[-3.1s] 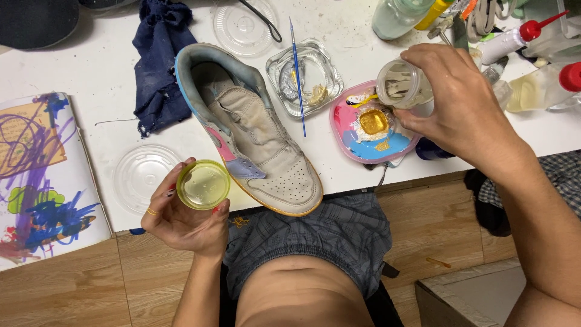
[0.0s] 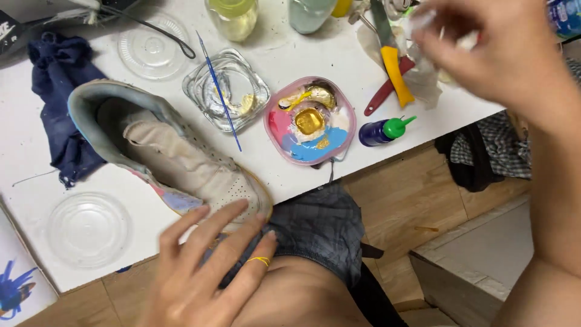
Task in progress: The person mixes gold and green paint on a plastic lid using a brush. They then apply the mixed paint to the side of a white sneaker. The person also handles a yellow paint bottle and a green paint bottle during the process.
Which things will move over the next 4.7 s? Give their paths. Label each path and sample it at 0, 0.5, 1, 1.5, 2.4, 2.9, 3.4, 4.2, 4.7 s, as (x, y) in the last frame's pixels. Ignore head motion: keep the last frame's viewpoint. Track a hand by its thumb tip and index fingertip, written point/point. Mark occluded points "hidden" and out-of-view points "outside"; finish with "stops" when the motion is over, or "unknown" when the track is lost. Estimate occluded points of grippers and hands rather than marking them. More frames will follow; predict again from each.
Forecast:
thin blue paintbrush: (220, 93) (220, 93) (216, 89) (252, 79) (325, 59) (332, 55) (340, 50) (341, 53) (337, 57)
pink plastic lid palette with paint: (310, 121) (310, 121) (310, 121) (310, 121) (298, 99) (299, 96) (294, 94) stops
left hand: (263, 246)/(271, 241) (298, 290)/(305, 276) (299, 285)/(311, 278) (310, 248)/(326, 245) (292, 146)/(271, 130) (294, 151)/(271, 131) (291, 149)/(266, 130) (291, 152)/(268, 133) (293, 155)/(269, 134)
right hand: (419, 34)/(418, 20) (392, 202)/(408, 219) (253, 122)/(228, 130) (231, 72)/(238, 73) (313, 66)/(306, 61) (321, 59)/(316, 55) (325, 54)/(321, 56) (325, 59)/(319, 60) (320, 66)/(313, 64)

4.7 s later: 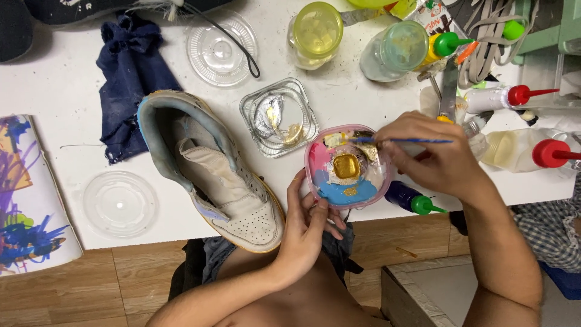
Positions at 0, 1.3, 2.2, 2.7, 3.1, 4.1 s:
thin blue paintbrush: (399, 140) (398, 144) (401, 147) (401, 147) (411, 142) (418, 142)
pink plastic lid palette with paint: (349, 166) (350, 165) (351, 165) (351, 165) (352, 164) (383, 164)
right hand: (381, 146)/(375, 140) (381, 153)/(375, 142) (385, 154)/(377, 145) (387, 152)/(379, 144) (392, 149)/(385, 141) (399, 150)/(393, 138)

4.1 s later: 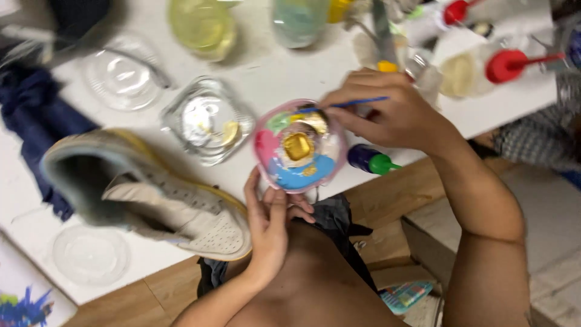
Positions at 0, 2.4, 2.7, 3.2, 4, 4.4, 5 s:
thin blue paintbrush: (343, 104) hidden (306, 144) (233, 147) (282, 139) (289, 144) (276, 152)
pink plastic lid palette with paint: (299, 146) (254, 177) (258, 191) (214, 203) (250, 186) (251, 189) (249, 192)
left hand: (282, 194)/(262, 166) (247, 231)/(235, 219) (246, 240)/(234, 229) (198, 254)/(185, 232) (226, 232)/(220, 206) (235, 237)/(218, 210) (229, 239)/(227, 211)
right hand: (327, 120)/(317, 108) (311, 130)/(291, 130) (302, 156)/(289, 153) (218, 153)/(218, 154) (273, 142)/(271, 141) (282, 142)/(278, 140) (269, 152)/(268, 152)

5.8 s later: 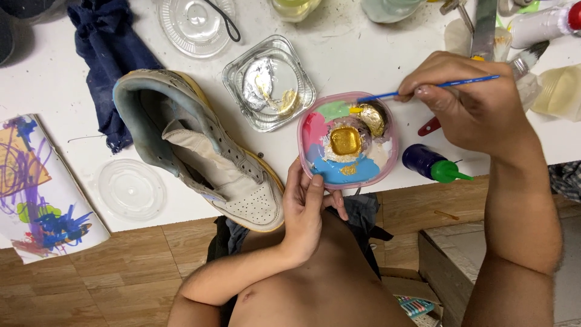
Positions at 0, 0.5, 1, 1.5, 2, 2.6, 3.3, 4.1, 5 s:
thin blue paintbrush: (425, 89) (403, 94) (408, 93) (427, 81) (427, 86) (431, 85) (412, 85) (416, 82) (423, 83)
right hand: (414, 87)/(401, 91) (403, 96)/(388, 94) (406, 91)/(394, 91) (418, 80)/(408, 83) (428, 77)/(419, 81) (427, 74)/(415, 81) (412, 77)/(403, 83) (417, 75)/(407, 82) (419, 75)/(409, 81)

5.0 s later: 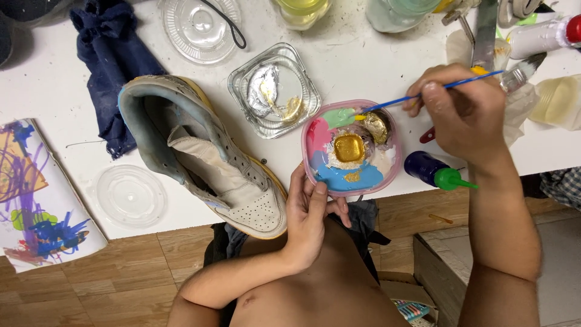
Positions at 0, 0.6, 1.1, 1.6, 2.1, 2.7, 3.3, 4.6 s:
thin blue paintbrush: (428, 92) (425, 95) (441, 96) (438, 104) (441, 111) (441, 112) (446, 113) (432, 120)
left hand: (323, 186)/(317, 161) (320, 189)/(312, 159) (318, 188)/(310, 158) (317, 187)/(309, 158) (317, 186)/(310, 157) (315, 185)/(309, 163) (314, 187)/(317, 172) (309, 188)/(311, 173)
right hand: (425, 84)/(414, 90) (428, 89)/(415, 93) (438, 90)/(424, 93) (444, 97)/(431, 99) (445, 105)/(430, 104) (444, 110)/(427, 107) (447, 112)/(432, 108) (435, 123)/(419, 116)

